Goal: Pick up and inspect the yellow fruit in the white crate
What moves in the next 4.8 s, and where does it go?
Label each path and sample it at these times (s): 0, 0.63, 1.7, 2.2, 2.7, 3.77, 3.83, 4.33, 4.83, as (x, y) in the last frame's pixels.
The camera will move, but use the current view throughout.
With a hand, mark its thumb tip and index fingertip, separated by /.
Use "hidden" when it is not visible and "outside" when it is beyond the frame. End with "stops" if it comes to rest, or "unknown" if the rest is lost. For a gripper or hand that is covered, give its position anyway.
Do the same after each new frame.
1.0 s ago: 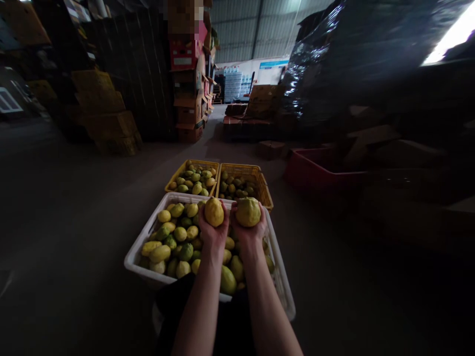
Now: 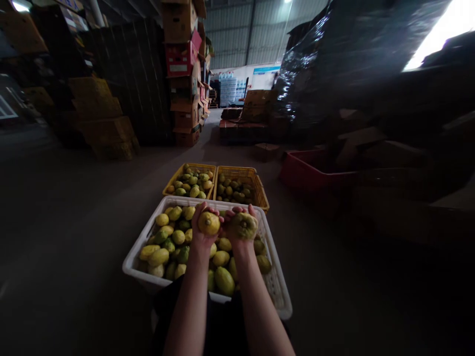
small yellow lemon: (209, 223) (201, 205) (212, 229) hidden hidden hidden hidden hidden hidden
wrinkled green lemon: (245, 225) (228, 209) (245, 215) (253, 214) (257, 215) (226, 235) (234, 205) hidden hidden
left hand: (203, 202)/(208, 209) (193, 203)/(196, 192) (206, 220)/(211, 219) unknown
right hand: (245, 201)/(244, 212) (234, 205)/(230, 201) (253, 207)/(248, 205) (260, 205)/(256, 200) (263, 205)/(257, 199) (240, 215)/(236, 212) (242, 212)/(240, 209) (233, 217)/(236, 215) unknown

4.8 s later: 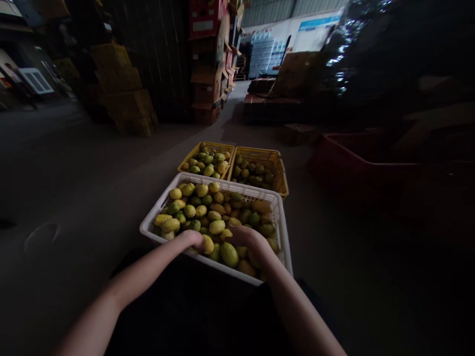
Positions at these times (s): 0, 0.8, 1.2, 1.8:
left hand: (206, 250)/(204, 248) (191, 196)/(187, 187) (206, 188)/(199, 186) unknown

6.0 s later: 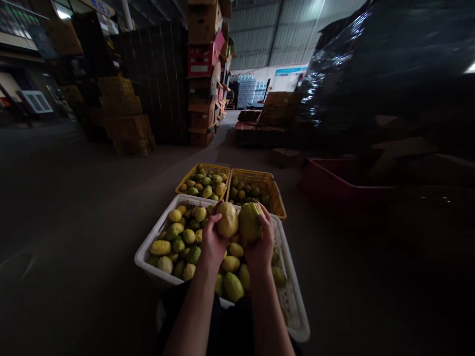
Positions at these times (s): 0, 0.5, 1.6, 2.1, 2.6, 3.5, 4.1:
large bumpy yellow-green lemon: (247, 222) (252, 224) (251, 225) (254, 226) (258, 226) (250, 224) (256, 227)
left hand: (219, 213)/(222, 201) (219, 210)/(226, 206) (218, 205)/(226, 205) (217, 205)/(223, 208) (219, 207)/(217, 208) (209, 209)/(216, 209) (211, 210)/(219, 206)

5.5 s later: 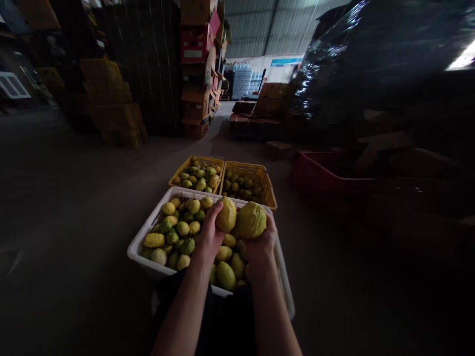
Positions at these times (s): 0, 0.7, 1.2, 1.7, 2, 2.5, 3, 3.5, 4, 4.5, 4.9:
large pale yellow lemon: (225, 215) (225, 214) (223, 212) (223, 212) (221, 211) (218, 210) (214, 210) (210, 210) (215, 210) (213, 213) (215, 215)

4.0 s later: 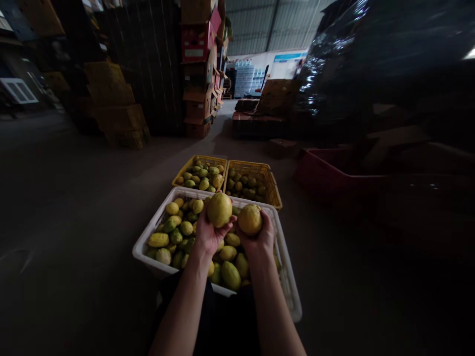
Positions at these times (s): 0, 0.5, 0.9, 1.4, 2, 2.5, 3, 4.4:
large pale yellow lemon: (219, 210) (217, 213) (219, 215) (219, 215) (217, 214) (217, 221) (218, 224) (222, 225)
large bumpy yellow-green lemon: (250, 221) (249, 218) (248, 217) (256, 216) (249, 212) (250, 218) (258, 222) (262, 223)
left hand: (210, 201)/(220, 192) (208, 201)/(223, 197) (212, 201)/(217, 199) (210, 202)/(223, 196) (206, 202)/(216, 194) (209, 205)/(219, 200) (211, 205)/(219, 203) (215, 206)/(220, 204)
right hand: (258, 210)/(257, 210) (258, 206)/(253, 206) (256, 205)/(253, 205) (262, 210)/(252, 202) (258, 206)/(251, 202) (258, 205)/(246, 202) (269, 206)/(251, 204) (273, 206)/(255, 204)

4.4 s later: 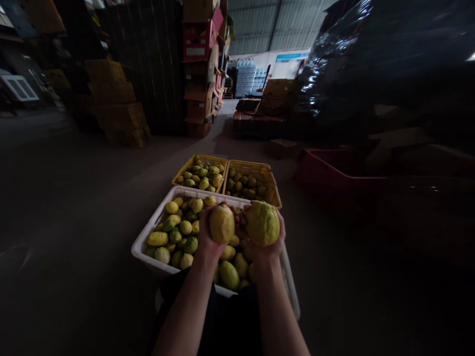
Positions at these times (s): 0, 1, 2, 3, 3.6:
large pale yellow lemon: (221, 224) (222, 223) (223, 224) (220, 212) (215, 214)
large bumpy yellow-green lemon: (262, 223) (261, 223) (261, 222) (247, 214) (248, 214)
right hand: (273, 206)/(255, 204) (271, 206)/(255, 202) (271, 206)/(254, 202) (255, 208)/(248, 202) (255, 203)/(249, 202)

